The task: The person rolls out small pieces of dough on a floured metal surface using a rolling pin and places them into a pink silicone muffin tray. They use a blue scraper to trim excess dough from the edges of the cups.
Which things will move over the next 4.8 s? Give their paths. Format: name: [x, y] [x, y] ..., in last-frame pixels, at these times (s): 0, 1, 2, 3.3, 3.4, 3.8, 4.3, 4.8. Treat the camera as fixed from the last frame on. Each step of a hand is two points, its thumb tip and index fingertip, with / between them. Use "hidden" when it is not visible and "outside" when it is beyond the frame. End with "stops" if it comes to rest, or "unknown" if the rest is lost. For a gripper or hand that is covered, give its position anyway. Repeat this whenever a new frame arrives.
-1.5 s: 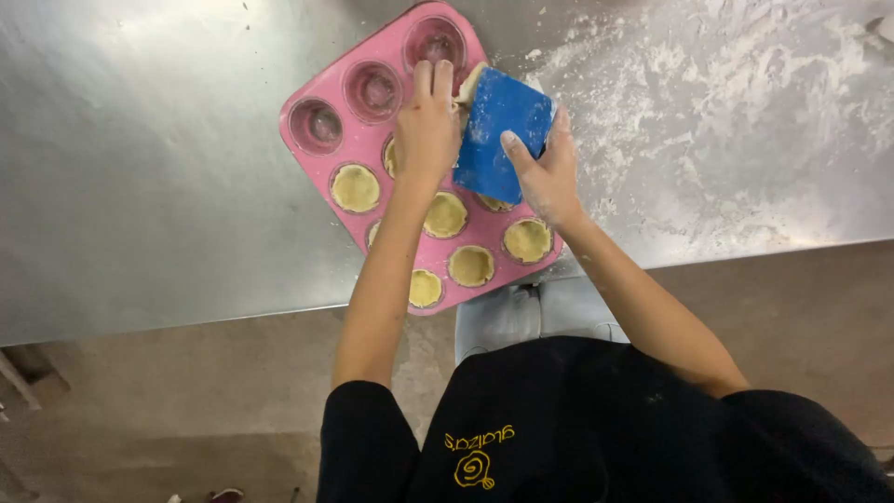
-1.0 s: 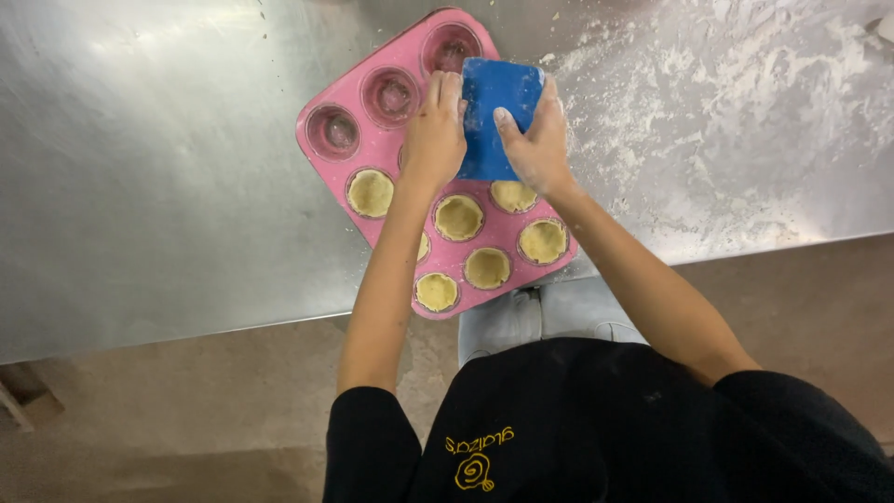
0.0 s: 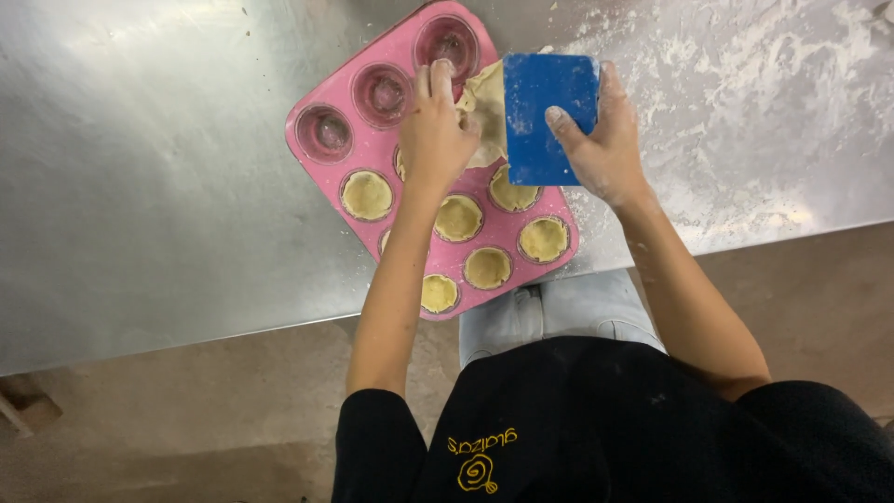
blue dough scraper: [550, 119] [552, 129] [483, 113] [471, 93] [463, 113] [457, 140] [460, 148] [478, 149]
pale dough sheet: [485, 115] [484, 112] [460, 137] [486, 156] [486, 156] [496, 161] [492, 166] [506, 175]
left hand: [461, 122]/[445, 68] [493, 165]/[474, 150] [442, 129]/[443, 114] [461, 200]/[458, 204] [451, 201]/[455, 198] [500, 182]/[481, 158] [491, 180]/[481, 183] [486, 183]/[494, 176]
right hand: [549, 104]/[565, 82] [554, 119]/[561, 95] [495, 109]/[497, 93] [487, 91]/[501, 69] [501, 100]/[485, 93] [489, 126]/[471, 122] [498, 126]/[467, 129] [487, 140]/[488, 127]

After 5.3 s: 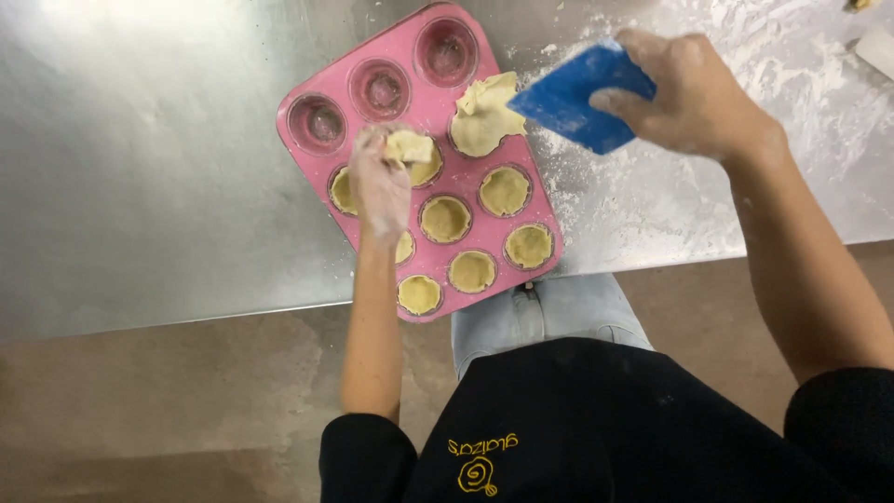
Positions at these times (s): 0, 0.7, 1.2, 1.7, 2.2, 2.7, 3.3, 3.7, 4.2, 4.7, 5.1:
blue dough scraper: [587, 98] [489, 161] [474, 136] [489, 113] [766, 85] [778, 111] [778, 111] [778, 111] [822, 130] [854, 136] [835, 142]
pale dough sheet: [483, 120] [492, 105] [499, 99] [488, 108] [477, 118] [482, 120] [473, 126] stops
small piece of dough: [408, 147] hidden hidden [510, 75] [390, 97] hidden hidden hidden [653, 158] [762, 106] [749, 118]
left hand: [385, 134]/[391, 129] [465, 107]/[496, 50] [502, 76]/[501, 63] [500, 75]/[499, 67] [395, 63]/[402, 44] [464, 108]/[445, 57] [470, 112]/[443, 55] [375, 68]/[372, 77] [597, 97]/[632, 117] [759, 47]/[765, 30] [747, 62]/[744, 105]
right hand: [601, 96]/[630, 86] [485, 184]/[453, 153] [454, 156]/[431, 127] [479, 139]/[438, 124] [781, 101]/[767, 83] [530, 155]/[482, 134] [521, 169]/[476, 128] [658, 83]/[667, 47] [807, 180]/[847, 130] outside [808, 159]/[855, 73]

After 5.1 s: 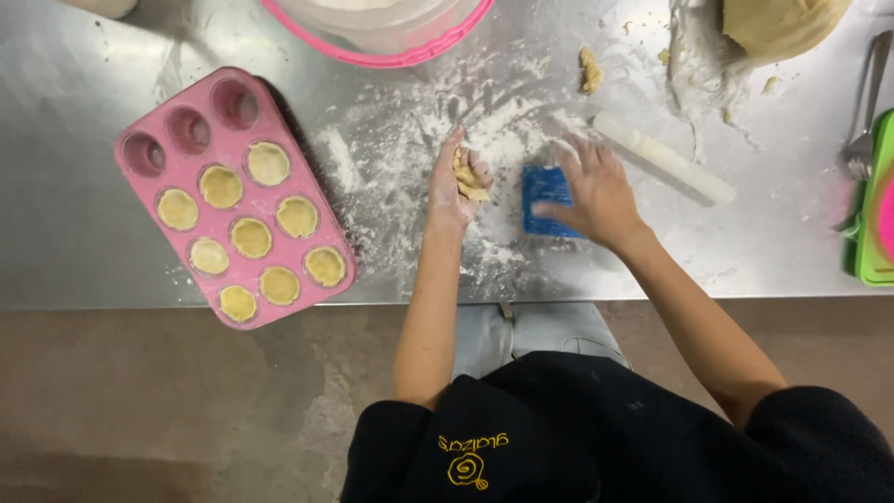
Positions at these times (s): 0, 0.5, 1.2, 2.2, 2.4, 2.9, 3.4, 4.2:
blue dough scraper: [553, 201] [557, 205] [659, 230] stops
small piece of dough: [469, 175] [412, 213] [439, 221] [492, 188] [519, 186] hidden hidden [518, 225]
left hand: [457, 130]/[462, 164] [386, 173]/[401, 158] [391, 179]/[421, 181] [469, 163]/[473, 147] [500, 148]/[497, 129] [510, 193]/[473, 134] [444, 175]/[474, 183] [562, 255]/[563, 224]
right hand: [534, 214]/[552, 145] [541, 245]/[572, 173] [518, 236]/[513, 231] [738, 90]/[723, 60] [650, 107]/[639, 103] [479, 167]/[458, 144] [428, 219]/[439, 214] [562, 201]/[524, 208]

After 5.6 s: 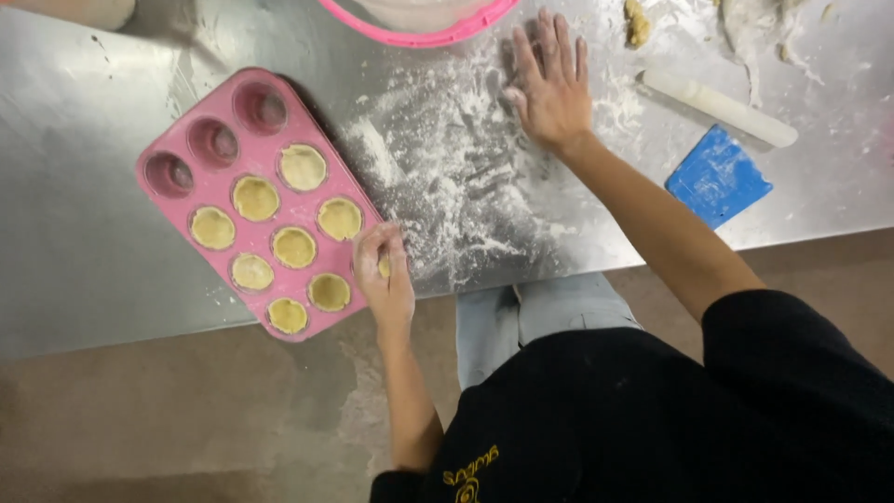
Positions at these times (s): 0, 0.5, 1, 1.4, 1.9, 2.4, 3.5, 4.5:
small piece of dough: [384, 265] [515, 208] [634, 156] [642, 152] [603, 129] hidden hidden [598, 174]
left hand: [394, 237]/[397, 231] [419, 261]/[421, 256] [455, 244]/[458, 239] [504, 227]/[509, 219] [465, 234]/[467, 229] [448, 236]/[453, 233] [578, 160]/[587, 159] [532, 138]/[543, 132]
right hand: [505, 87]/[520, 26] [540, 111]/[561, 67] [638, 121]/[624, 123] [631, 127]/[619, 106] [583, 132]/[622, 76] [446, 183]/[427, 151] [683, 99]/[651, 144] [633, 131]/[588, 147]

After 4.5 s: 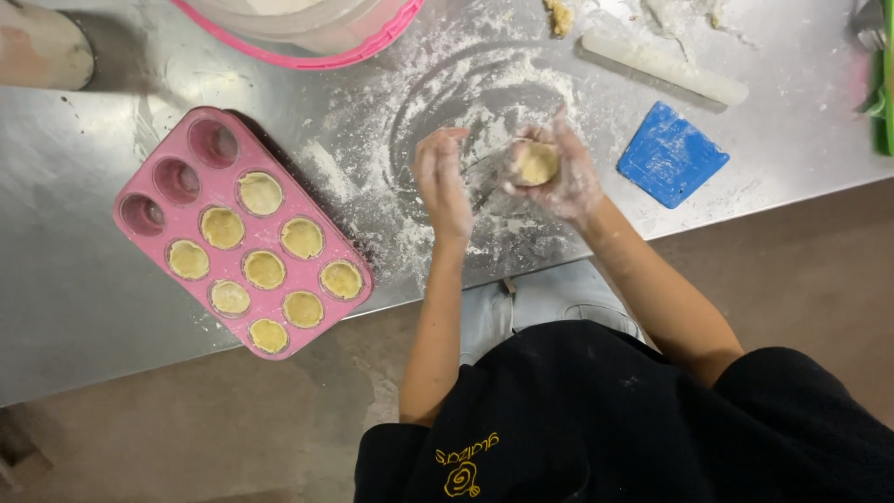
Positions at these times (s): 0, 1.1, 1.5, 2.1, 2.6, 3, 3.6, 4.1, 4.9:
white rolling pin: [664, 67] [664, 67] [664, 67] [650, 55] [500, 174] [498, 167] [515, 206] [692, 149] [487, 166]
small piece of dough: [535, 163] [500, 173] [500, 173] [519, 171] [500, 165] [500, 165] [508, 175] [506, 167] [484, 159]
left hand: [449, 139]/[466, 130] [459, 128]/[418, 118] [463, 186]/[468, 173] [522, 188]/[520, 174] [463, 134]/[435, 103] [456, 140]/[427, 111] [502, 173]/[493, 147] [491, 193]/[491, 194] [445, 140]/[415, 109]
right hand: [558, 117]/[521, 138] [551, 112]/[551, 79] [508, 115]/[524, 44] [678, 91]/[686, 65] [519, 132]/[544, 76] [504, 111]/[532, 56] [535, 213]/[527, 187] [714, 177]/[737, 158] [484, 125]/[493, 65]

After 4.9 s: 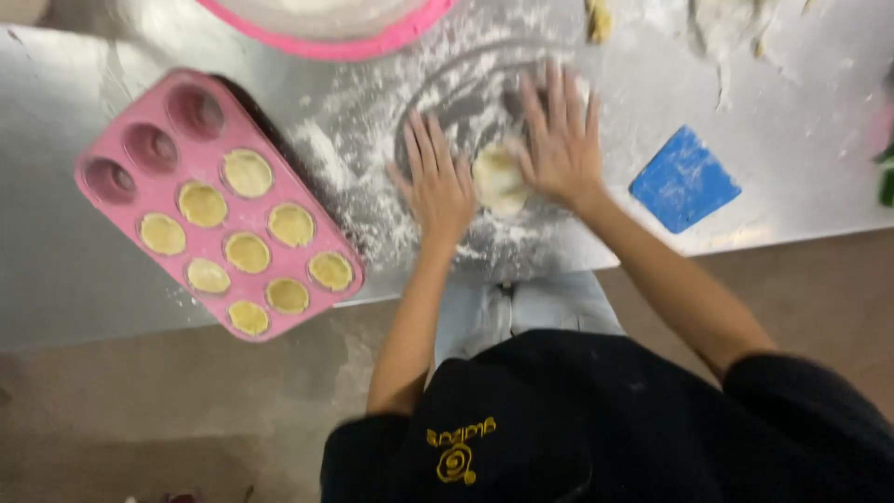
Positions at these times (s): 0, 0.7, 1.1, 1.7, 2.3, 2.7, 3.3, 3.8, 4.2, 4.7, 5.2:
white rolling pin: [500, 182] [557, 209] [722, 172] [711, 172] [485, 173] [486, 165] [497, 211] [594, 219] [591, 167] [492, 171] [496, 207]
small piece of dough: [500, 179] [522, 177] [419, 201] [550, 155] [495, 176] [495, 176] [495, 176] [513, 192] [502, 175] [494, 162] [494, 162]
left hand: [460, 152]/[432, 117] [527, 176]/[516, 151] [419, 199]/[400, 202] [535, 189]/[552, 191] [435, 116]/[379, 96] [444, 123]/[394, 97] [466, 196]/[437, 166] [501, 194]/[492, 196] [513, 204]/[496, 172] [437, 117]/[391, 88] [463, 192]/[428, 161]
right hand: [505, 144]/[522, 78] [627, 215]/[603, 194] [735, 209]/[754, 192] [714, 210]/[735, 191] [491, 119]/[528, 58] [494, 121]/[515, 60] [516, 201]/[526, 149] [659, 225]/[643, 210] [638, 199]/[642, 180] [502, 109]/[540, 58] [512, 197]/[523, 144]

